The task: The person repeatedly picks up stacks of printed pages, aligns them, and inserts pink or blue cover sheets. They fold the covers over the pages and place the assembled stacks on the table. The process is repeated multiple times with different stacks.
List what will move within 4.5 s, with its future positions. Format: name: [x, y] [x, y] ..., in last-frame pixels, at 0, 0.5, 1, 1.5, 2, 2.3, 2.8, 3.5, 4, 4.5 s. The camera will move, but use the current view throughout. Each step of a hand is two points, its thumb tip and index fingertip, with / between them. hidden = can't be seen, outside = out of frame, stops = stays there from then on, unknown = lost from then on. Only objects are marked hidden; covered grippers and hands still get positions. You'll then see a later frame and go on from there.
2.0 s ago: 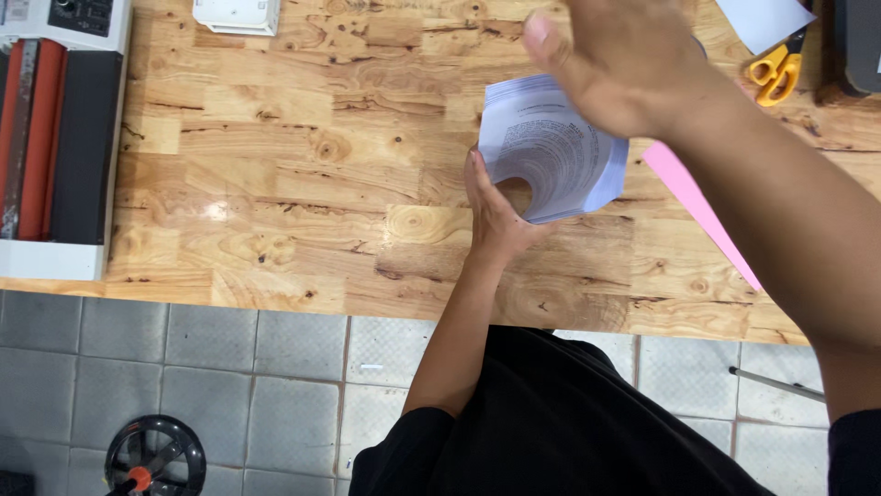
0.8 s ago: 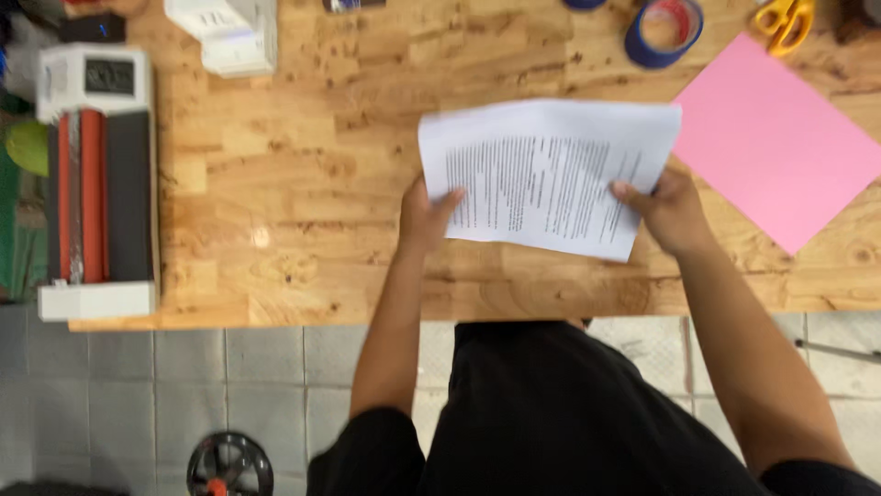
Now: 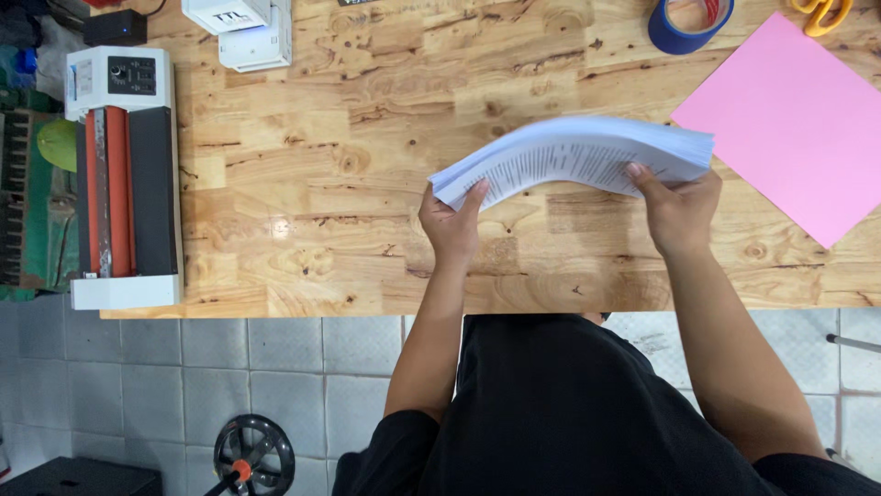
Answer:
stack of white printed pages: [567, 149] [580, 161] [581, 162] [575, 161] [574, 157] [571, 155] [569, 142] [566, 145] [529, 160] [550, 152]
left hand: [481, 183]/[456, 161] [503, 190]/[480, 165] [501, 190]/[478, 166] [492, 190]/[485, 172] [493, 185]/[483, 169] [489, 181]/[481, 162] [486, 170]/[470, 153] [574, 219]/[509, 180] [565, 213]/[498, 185] [574, 222]/[485, 183]
right hand: [631, 167]/[648, 145] [637, 179]/[650, 160] [634, 181]/[640, 162] [633, 179]/[643, 161] [627, 172]/[643, 149] [621, 177]/[633, 151] [615, 167]/[623, 149] [592, 238]/[594, 177] [532, 224]/[487, 129] [576, 122]/[569, 106]

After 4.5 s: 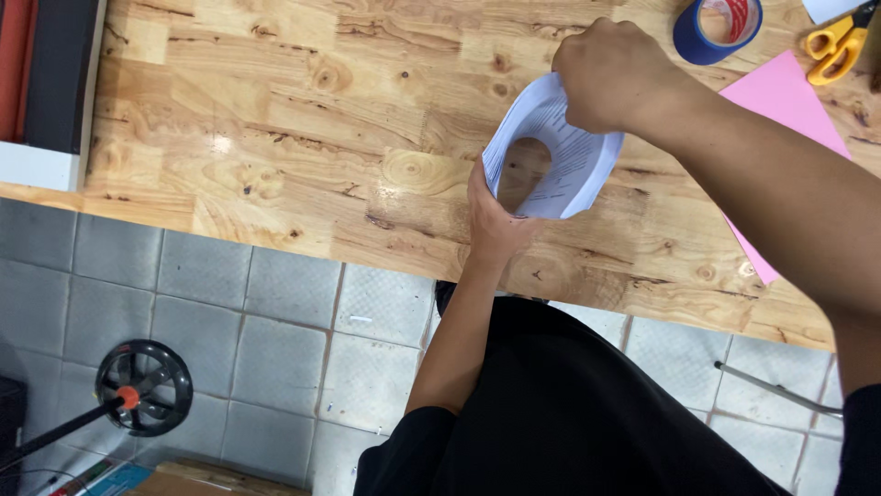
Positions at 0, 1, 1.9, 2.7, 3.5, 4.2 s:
stack of white printed pages: [553, 131] [582, 117] [573, 120] [575, 129] [537, 197] [547, 164]
left hand: [556, 212]/[476, 147] [517, 131]/[505, 108] [568, 189]/[498, 122] [574, 195]/[482, 121] [450, 150]/[472, 161] [462, 169]/[453, 152]
right hand: [590, 105]/[587, 86] [604, 161]/[613, 145] [648, 217]/[686, 79] [562, 93]/outside [598, 207]/[594, 192] [598, 202]/[615, 185]

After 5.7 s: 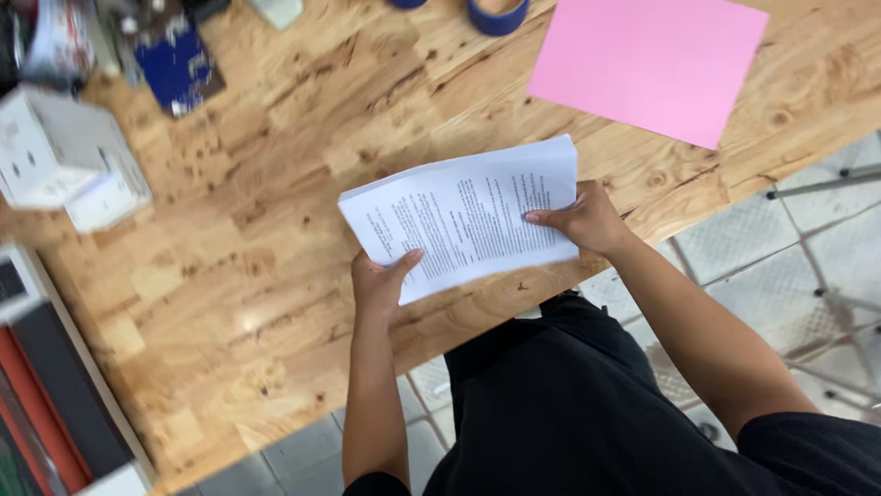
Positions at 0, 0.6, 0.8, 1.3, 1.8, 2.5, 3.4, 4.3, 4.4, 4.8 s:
stack of white printed pages: [465, 218] [682, 40] [683, 34] [673, 27] [680, 43] [518, 202] [422, 252] [416, 270] stops
pink cover sheet: [647, 62] [647, 62] [647, 62] [647, 62] outside [461, 176] [406, 186] [410, 198] stops
left hand: [419, 254]/[409, 237] [593, 44]/outside [598, 30]/[562, 14] [600, 14]/[564, 2] [609, 22]/[574, 3] [369, 231]/[365, 203] outside outside outside outside
right hand: [531, 219]/[535, 205] [714, 53]/[714, 45] [716, 52]/[720, 41] [704, 55]/[706, 34] [718, 66]/[717, 59] [554, 148]/[556, 128] [449, 265]/[461, 251] [450, 284]/[460, 280] stops

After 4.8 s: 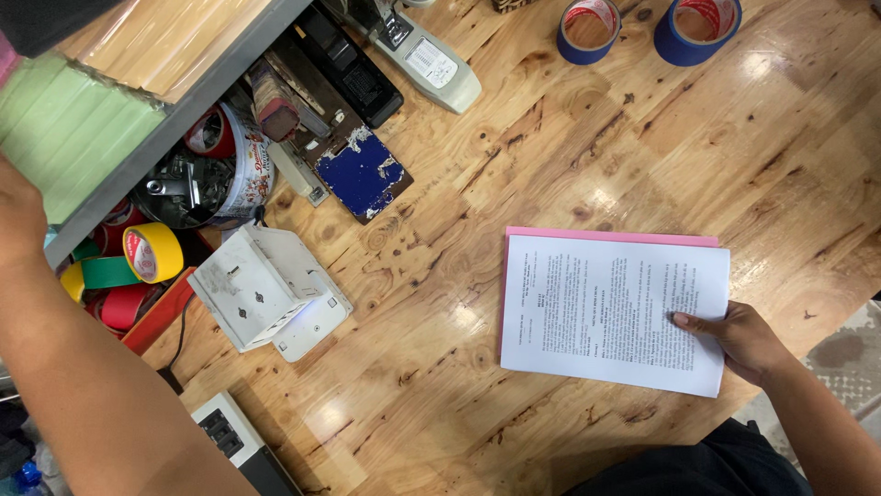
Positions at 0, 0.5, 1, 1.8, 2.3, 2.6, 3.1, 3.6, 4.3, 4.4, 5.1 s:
stack of white printed pages: [614, 313] [619, 309] [621, 292] [670, 328] [700, 336] [668, 335] [787, 331] [693, 300] [704, 344] stops
pink cover sheet: [613, 236] [618, 234] [617, 222] [641, 254] [678, 260] [662, 260] [619, 264] [673, 275] [677, 324] [693, 331] [689, 329]
pink cover sheet: hidden outside outside [500, 373] [561, 343] [504, 346] [662, 337] [676, 344] [827, 362] [832, 364] [826, 359]
left hand: [33, 135]/[29, 130] [1, 136]/outside [6, 230]/[27, 233] [432, 373]/[420, 367] [487, 359]/[477, 359] [448, 354]/[435, 349] [571, 338]/[556, 335] [579, 354]/[564, 334] [608, 387]/[571, 343] [609, 388]/[570, 341] [580, 364]/[565, 340]
right hand: [680, 319]/[674, 313] [681, 315]/[679, 309] [672, 300]/[666, 284] [714, 333]/[704, 313] [737, 334]/[720, 317] [758, 318]/[726, 310] [740, 337]/[728, 316] [763, 347]/[770, 332] [755, 352]/[785, 311] [753, 348]/[781, 311] [744, 343]/[776, 302]

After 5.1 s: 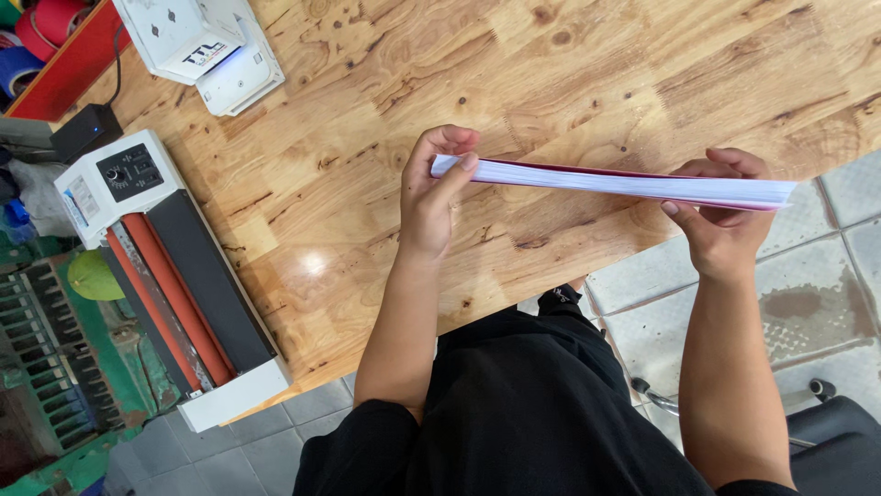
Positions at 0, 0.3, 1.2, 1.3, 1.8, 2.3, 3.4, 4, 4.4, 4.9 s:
stack of white printed pages: [611, 183] [615, 172] [609, 122] [596, 139] [591, 112] [605, 110] [600, 93] [592, 93] [596, 89] [602, 89]
pink cover sheet: [611, 171] [616, 158] [611, 110] [609, 109] [596, 101] [646, 98] hidden hidden [598, 75] [596, 73]
pink cover sheet: [723, 205] [615, 187] [603, 152] [591, 160] [583, 147] [596, 141] [595, 119] [586, 118] [590, 115] [594, 116]
left hand: [473, 158]/[468, 135] [460, 158]/[467, 122] [495, 158]/[477, 130] [497, 162]/[482, 135] [496, 151]/[486, 126] [496, 144]/[485, 118] [492, 130]/[478, 106] [489, 132]/[478, 111] [494, 129]/[483, 107] [495, 127]/[478, 100]
right hand: [662, 200]/[713, 159] [664, 196]/[704, 160] [645, 176]/[669, 158] [640, 178]/[665, 160] [652, 171]/[669, 150] [783, 129]/[792, 110] [679, 133]/[758, 74] [647, 126]/[713, 72] [687, 106]/[747, 42] [712, 109]/[746, 57]

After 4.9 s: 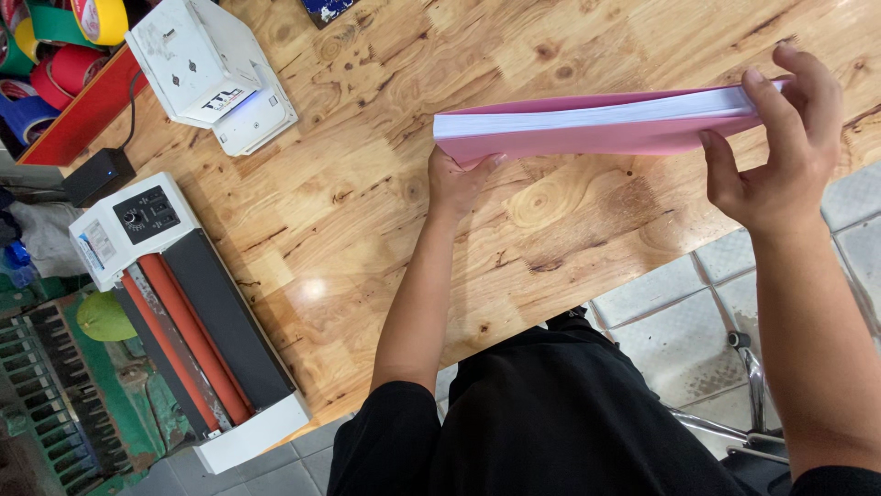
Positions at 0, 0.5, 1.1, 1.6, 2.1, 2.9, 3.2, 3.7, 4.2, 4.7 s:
stack of white printed pages: [606, 116] [596, 121] [594, 121] [598, 117] [599, 121] [586, 155] [585, 153] [602, 137] [606, 131] hidden
pink cover sheet: [599, 102] [599, 103] [595, 105] [588, 103] hidden hidden hidden [590, 128] [608, 113] hidden
pink cover sheet: [599, 141] [593, 144] [590, 146] [595, 144] [596, 150] [582, 177] [583, 174] [600, 163] [603, 161] [658, 93]
left hand: [503, 154]/[485, 129] [501, 159]/[482, 131] [500, 159]/[483, 130] [501, 151]/[485, 129] [504, 176]/[482, 151] [499, 196]/[468, 168] [503, 193]/[479, 170] [506, 184]/[480, 161] [508, 181]/[489, 160] [572, 121]/[554, 90]
right hand: [711, 131]/[741, 85] [672, 142]/[759, 65] [721, 127]/[749, 105] [684, 140]/[752, 82] [658, 155]/[685, 131] [655, 178]/[711, 136] [657, 174]/[704, 135] [661, 156]/[703, 120] [671, 156]/[704, 119] [750, 123]/[760, 98]

